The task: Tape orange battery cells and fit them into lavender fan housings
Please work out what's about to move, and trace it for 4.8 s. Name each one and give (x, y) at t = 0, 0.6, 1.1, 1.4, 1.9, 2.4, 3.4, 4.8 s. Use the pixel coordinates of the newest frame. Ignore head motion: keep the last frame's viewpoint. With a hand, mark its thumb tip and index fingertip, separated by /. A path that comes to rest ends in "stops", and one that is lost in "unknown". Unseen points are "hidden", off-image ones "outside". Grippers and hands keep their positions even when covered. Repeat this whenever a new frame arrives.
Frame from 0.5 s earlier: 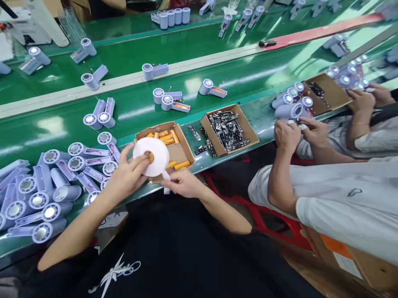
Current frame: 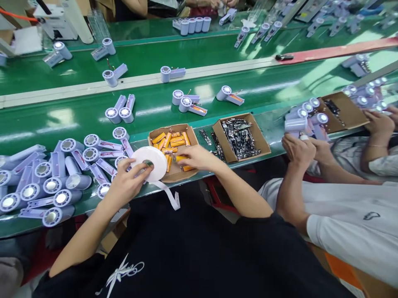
white tape roll: (149, 164) (163, 172) (174, 161) (175, 152) (178, 151) (178, 151) (178, 151) (172, 153)
orange battery cell: hidden (189, 153) (218, 135) (222, 138) (267, 111) (261, 102) (181, 105) (207, 98)
lavender fan housing: (184, 98) (184, 98) (184, 98) (184, 98) (184, 98) (180, 91) (172, 107) (200, 95)
left hand: (141, 175)/(153, 168) (153, 178)/(170, 177) (162, 165)/(177, 166) (164, 161)/(175, 163) (177, 138)/(180, 134) (171, 101)/(178, 100) (175, 108)/(176, 110) (168, 166)/(175, 159)

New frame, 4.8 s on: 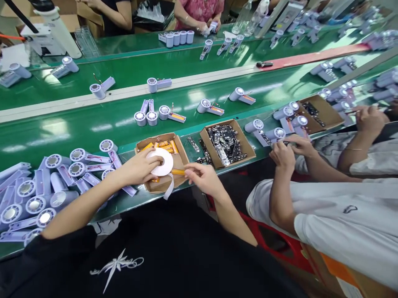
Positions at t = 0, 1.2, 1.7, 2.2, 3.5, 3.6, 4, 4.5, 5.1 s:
white tape roll: (160, 162) (145, 182) (161, 196) (165, 161) (165, 161) (165, 161) (165, 159) (127, 155) (133, 168)
orange battery cell: (178, 172) (163, 169) (174, 152) (195, 148) (144, 128) (142, 127) (170, 116) stops
lavender fan housing: (141, 113) (141, 113) (141, 113) (156, 106) (142, 124) (141, 126) (167, 112) stops
left hand: (156, 176)/(163, 168) (130, 191)/(146, 187) (153, 203)/(160, 195) (164, 121)/(162, 109) (146, 122)/(143, 119) (146, 121)/(143, 117) (159, 172)/(166, 163) (127, 170)/(130, 158) (127, 183)/(135, 173)
right hand: (180, 172)/(179, 170) (161, 168)/(160, 157) (178, 148)/(180, 139) (195, 149)/(201, 139) (138, 126)/(140, 127) (139, 118)/(139, 123) (179, 163)/(177, 165) (154, 185)/(156, 187) (166, 156)/(162, 148)

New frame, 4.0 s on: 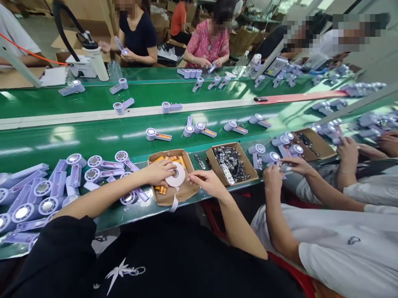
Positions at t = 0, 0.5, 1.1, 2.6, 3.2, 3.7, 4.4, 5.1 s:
white tape roll: (175, 174) (143, 165) (146, 179) (167, 180) (171, 176) stops
orange battery cell: hidden hidden (172, 168) (198, 170) (243, 167) (219, 154) hidden hidden
lavender fan housing: (188, 128) (188, 128) (188, 128) (188, 128) (216, 115) (153, 141) (151, 140) (157, 141)
left hand: (167, 186)/(175, 178) (141, 180)/(146, 168) (139, 193)/(148, 184) (160, 195)/(178, 191) (218, 134)/(213, 126) (147, 150)/(152, 148) (155, 137)/(154, 137) (157, 136)/(158, 136)
right hand: (190, 179)/(188, 181) (164, 198)/(165, 201) (177, 170)/(175, 163) (204, 148)/(197, 146) (244, 174)/(244, 179) (218, 158)/(222, 153) (154, 144)/(155, 141) (156, 143)/(158, 141)

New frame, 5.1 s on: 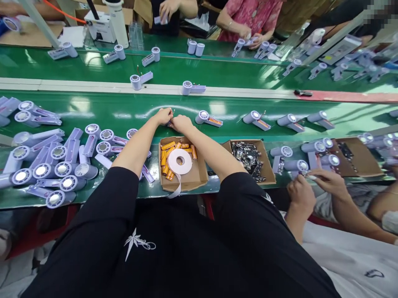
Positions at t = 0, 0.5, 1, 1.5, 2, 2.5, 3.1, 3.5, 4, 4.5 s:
white tape roll: (180, 161) (181, 161) (163, 157) (141, 163) (143, 159) (158, 171) (159, 168) (179, 183) (182, 168) (182, 168)
orange battery cell: hidden hidden hidden hidden (179, 165) (187, 157) (178, 166) (240, 146) (220, 171) (187, 140)
lavender fan housing: (170, 123) (175, 120) (176, 119) (178, 123) (195, 128) stops
lavender fan housing: (134, 136) (134, 136) (134, 136) (134, 136) (134, 136) (134, 136) (134, 136) (134, 136) (144, 142) (158, 122)
left hand: (171, 118)/(172, 118) (174, 167)/(184, 161) (156, 172)/(164, 162) (135, 173)/(144, 166) (140, 172)/(145, 163) (146, 179)/(161, 175) (142, 176)/(164, 175) (167, 192)/(180, 188) (137, 144)/(144, 145) (155, 119)/(160, 122)
right hand: (169, 126)/(171, 123) (217, 165)/(210, 167) (181, 119)/(181, 120) (178, 125)/(178, 122) (180, 171)/(175, 165) (182, 157)/(191, 154) (176, 166)/(173, 158) (227, 150)/(227, 140) (226, 177)/(230, 162) (203, 158)/(209, 145)

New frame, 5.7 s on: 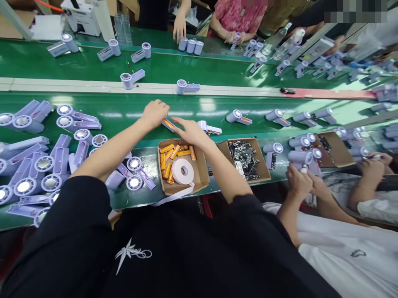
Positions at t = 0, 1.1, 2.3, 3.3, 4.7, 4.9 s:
white tape roll: (183, 171) (118, 162) (149, 175) (162, 193) (183, 174) (183, 174)
orange battery cell: (169, 125) (208, 124) stops
orange battery cell: hidden hidden (187, 173) (183, 176) (225, 174) (223, 171)
lavender fan housing: (165, 122) (202, 120) stops
lavender fan housing: (130, 178) (130, 178) (130, 178) (130, 178) (133, 180) (128, 187)
left hand: (169, 123)/(170, 119) (123, 184)/(128, 170) (139, 187)/(150, 182) (148, 199)/(162, 197) (143, 187)/(132, 177) (134, 195)/(127, 183)
right hand: (174, 131)/(171, 124) (164, 216)/(165, 217) (184, 175)/(181, 166) (181, 176)/(180, 176) (224, 175)/(230, 165) (225, 172)/(228, 161)

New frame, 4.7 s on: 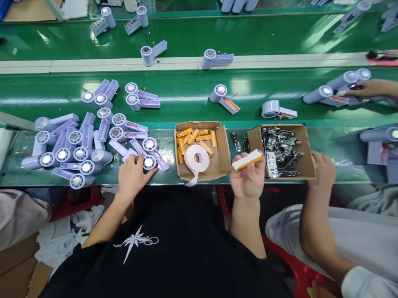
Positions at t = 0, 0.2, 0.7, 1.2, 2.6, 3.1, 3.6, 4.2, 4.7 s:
white tape roll: (197, 158) (197, 158) (197, 158) (197, 158) (197, 158) (199, 155) (155, 141) (165, 157) (172, 163)
orange battery cell: (248, 161) (248, 157) (234, 163) (220, 110) hidden (213, 112) (221, 112) stops
orange battery cell: hidden hidden hidden hidden hidden hidden (206, 148) (204, 146) (189, 154)
lavender fan housing: (146, 159) (141, 165) (184, 114) (186, 105) (199, 101) (207, 105) (214, 106) stops
left hand: (155, 166)/(146, 156) (147, 173)/(141, 161) (175, 125)/(183, 118) (184, 108)/(184, 107) (190, 122)/(196, 114) (191, 165)/(197, 163) (157, 155)/(162, 148) (156, 168)/(168, 161) (163, 169)/(177, 166)
right hand: (246, 162)/(257, 153) (248, 159)/(254, 148) (227, 161)/(233, 146) (211, 115)/(219, 95) (200, 111)/(199, 109) (209, 120)/(206, 116) (176, 193)/(177, 192) (203, 151)/(207, 145) (192, 155)/(196, 156)

